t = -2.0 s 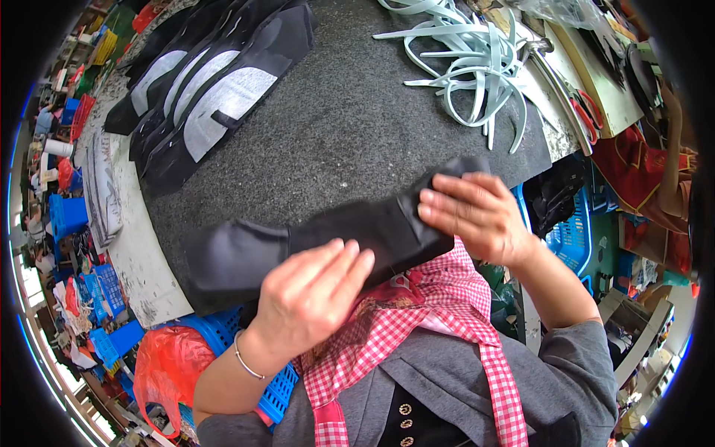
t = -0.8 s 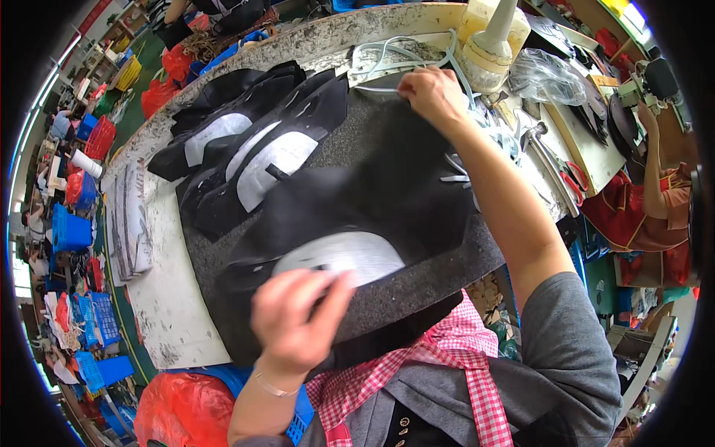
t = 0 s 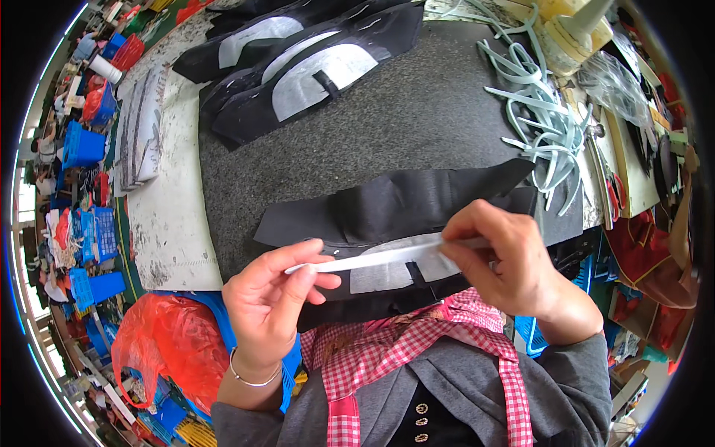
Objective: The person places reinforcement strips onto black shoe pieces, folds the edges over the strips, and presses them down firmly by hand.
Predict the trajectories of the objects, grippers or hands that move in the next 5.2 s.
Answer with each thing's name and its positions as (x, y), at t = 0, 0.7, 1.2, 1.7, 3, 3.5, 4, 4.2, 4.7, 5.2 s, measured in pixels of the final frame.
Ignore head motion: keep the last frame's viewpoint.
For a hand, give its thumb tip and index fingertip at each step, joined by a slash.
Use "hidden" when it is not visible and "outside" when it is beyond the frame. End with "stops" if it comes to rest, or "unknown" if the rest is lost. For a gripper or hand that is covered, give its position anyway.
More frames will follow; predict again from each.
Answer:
black shoe piece with grey patch: (391, 232) (382, 235) (393, 234) (395, 230) (406, 238) (406, 260) (401, 260) (422, 257) (415, 265) (422, 260)
pale blue reinforcement strip: (385, 257) (373, 238) (397, 232) (401, 236) (413, 236) hidden hidden hidden hidden hidden
left hand: (322, 277)/(320, 266) (312, 243)/(310, 225) (320, 246)/(352, 235) (406, 287)/(432, 252) (363, 230)/(381, 167) (381, 265)/(395, 247) (444, 294)/(441, 240) (431, 271)/(460, 232) (447, 295)/(476, 246) (366, 285)/(393, 267)
right hand: (446, 253)/(450, 239) (438, 243)/(447, 239) (431, 242)/(440, 236) (434, 243)/(450, 226) (442, 242)/(438, 187) (449, 271)/(433, 253) (451, 281)/(445, 261) (482, 237)/(494, 220) (506, 265)/(494, 246) (519, 261)/(513, 224)

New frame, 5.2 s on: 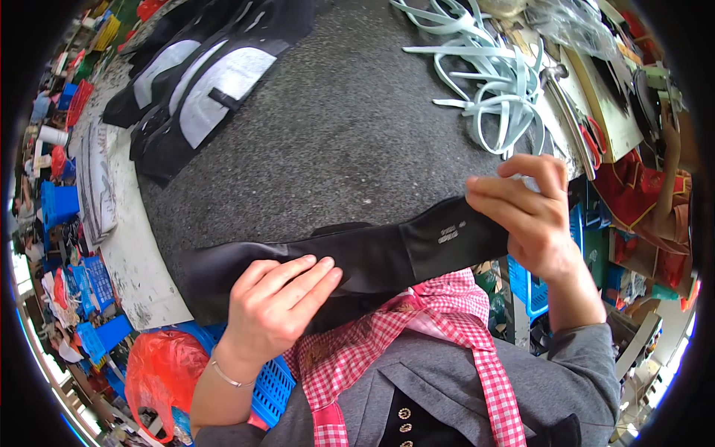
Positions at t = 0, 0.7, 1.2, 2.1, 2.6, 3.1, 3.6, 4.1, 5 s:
black shoe piece with grey patch: (363, 259) (340, 238) (340, 234) (360, 239) (351, 228) (359, 229) (366, 237) (354, 296) (293, 318)
black shoe piece with grey patch: (220, 89) (220, 89) (220, 89) (220, 89) (220, 89) (220, 89) (220, 89) (220, 89) (235, 158)
black shoe piece with grey patch: (190, 72) (190, 72) (190, 72) (190, 72) (190, 72) (190, 72) (190, 72) (190, 72) (215, 134)
stack of black shoe pieces: (156, 65) (156, 65) (156, 65) (156, 65) (156, 65) (156, 65) (156, 65) (156, 65) (204, 78)
left hand: (315, 292)/(337, 269) (285, 276)/(276, 247) (280, 256)/(268, 232) (321, 285)/(325, 248) (354, 273)/(363, 238) (348, 276)/(357, 242) (356, 284)/(371, 257) (339, 325)/(361, 304) (250, 191)/(244, 136)
right hand: (483, 240)/(468, 199) (316, 299)/(302, 238) (327, 267)/(294, 244) (349, 321)/(320, 279) (403, 264)/(391, 233) (392, 252)/(388, 237) (442, 253)/(425, 219) (420, 299)/(404, 279) (298, 42)/(261, 12)

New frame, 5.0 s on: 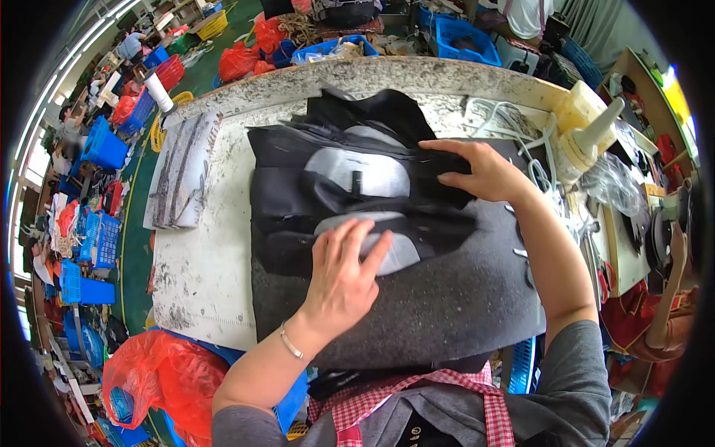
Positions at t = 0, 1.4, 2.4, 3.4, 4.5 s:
black shoe piece with grey patch: (369, 244) (435, 323) (417, 322) (430, 322) (432, 346)
black shoe piece with grey patch: (363, 219) (389, 245) stops
pale blue reinforcement strip: hidden (440, 348) (416, 332) (428, 333) hidden
left hand: (363, 272)/(385, 232) (424, 375)/(427, 346) (356, 324)/(386, 315) (437, 381)/(452, 334) (405, 353)/(420, 336)
right hand: (443, 176)/(424, 136) (466, 346)/(466, 339) (447, 335)/(455, 330) (489, 321)/(502, 314) (463, 353)/(450, 338)

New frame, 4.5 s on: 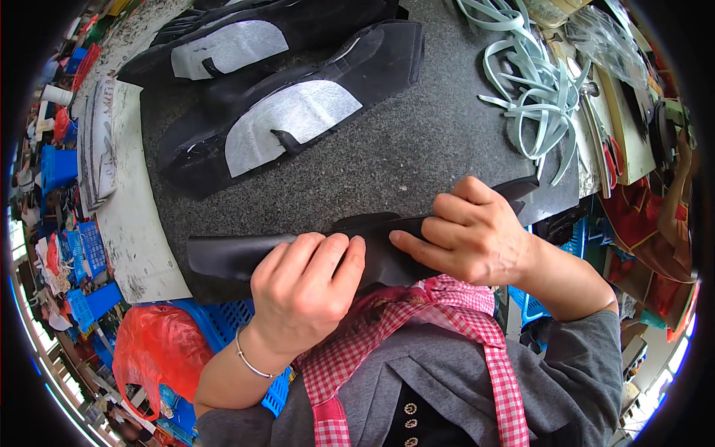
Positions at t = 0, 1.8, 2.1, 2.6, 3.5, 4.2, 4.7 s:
black shoe piece with grey patch: (374, 253) (386, 246) (389, 232) (368, 234) (365, 233) (366, 237) (369, 239)
left hand: (344, 265)/(357, 239) (373, 288)/(401, 257) (344, 291)/(349, 281) (285, 245)/(276, 196) (299, 269)/(291, 242) (270, 267)/(279, 247) (254, 274)/(274, 253)
right hand: (429, 257)/(404, 236) (513, 232)/(501, 193) (327, 260)/(314, 217) (332, 266)/(311, 213) (339, 271)/(299, 231) (338, 285)/(294, 249) (333, 305)/(289, 254)

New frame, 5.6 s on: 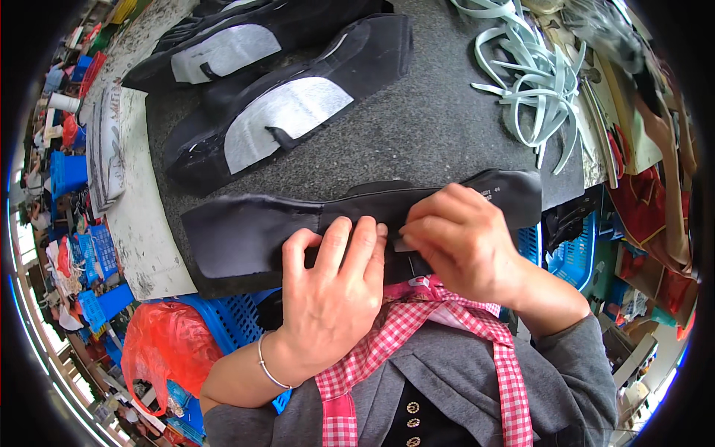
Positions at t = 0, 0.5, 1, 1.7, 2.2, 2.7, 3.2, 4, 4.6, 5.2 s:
black shoe piece with grey patch: (369, 223) (381, 282) (367, 287) hidden hidden hidden hidden hidden hidden hidden
black shoe piece with grey patch: (281, 112) (281, 112) (278, 113) (362, 219) (357, 220) (357, 220) (353, 224) (362, 219) (359, 219) (366, 218)
pale blue reinforcement strip: hidden hidden hidden outside (375, 287) (332, 233) (343, 236) (358, 231) (365, 230) (365, 227)
left hand: (370, 263)/(376, 232) (366, 318)/(388, 293) (272, 157)/(285, 126) (371, 275)/(387, 256) (364, 297)/(361, 242) (256, 248)/(248, 232) (270, 236)/(265, 228) (377, 272)/(392, 226) (377, 270)/(403, 222) (319, 222)/(320, 151)
right hand: (417, 252)/(410, 236) (459, 278)/(440, 263) (434, 153)/(419, 125) outside (405, 278)/(404, 276) (415, 225)/(424, 219) (407, 235)/(415, 229) (416, 225)/(439, 205) (458, 201)/(470, 188) (407, 203)/(403, 149)

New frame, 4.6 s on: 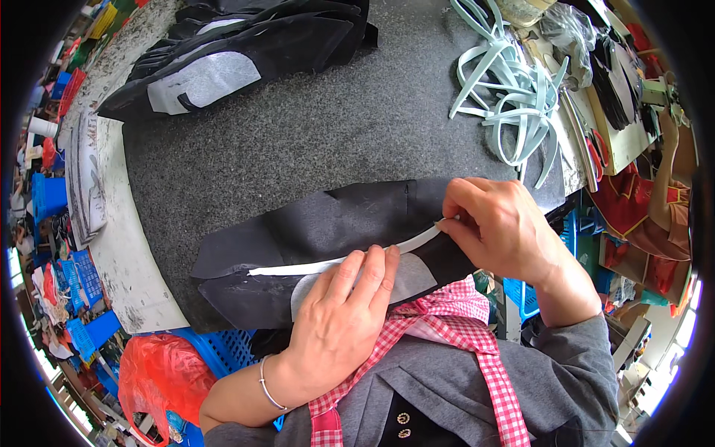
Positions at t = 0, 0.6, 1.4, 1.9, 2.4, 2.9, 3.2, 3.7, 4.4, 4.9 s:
black shoe piece with grey patch: (346, 246) (354, 245) (361, 277) (363, 276) (364, 282) (364, 286) (362, 285) (373, 229) (387, 230) (396, 228)
left hand: (369, 296)/(391, 249) (309, 254)/(307, 186) (334, 294)/(342, 272) (377, 318)/(365, 274) (393, 285)/(419, 240) (410, 295)/(429, 246) (432, 297)/(449, 229) (369, 287)/(379, 260) (298, 282)/(284, 253) (283, 281)/(275, 251)
right hand: (444, 224)/(456, 211) (394, 230)/(390, 179) (409, 280)/(384, 267) (413, 283)/(409, 276) (461, 224)/(459, 180) (482, 244)/(468, 232) (493, 253)/(467, 224) (416, 282)/(391, 246) (331, 288)/(308, 250) (331, 288)/(302, 258)

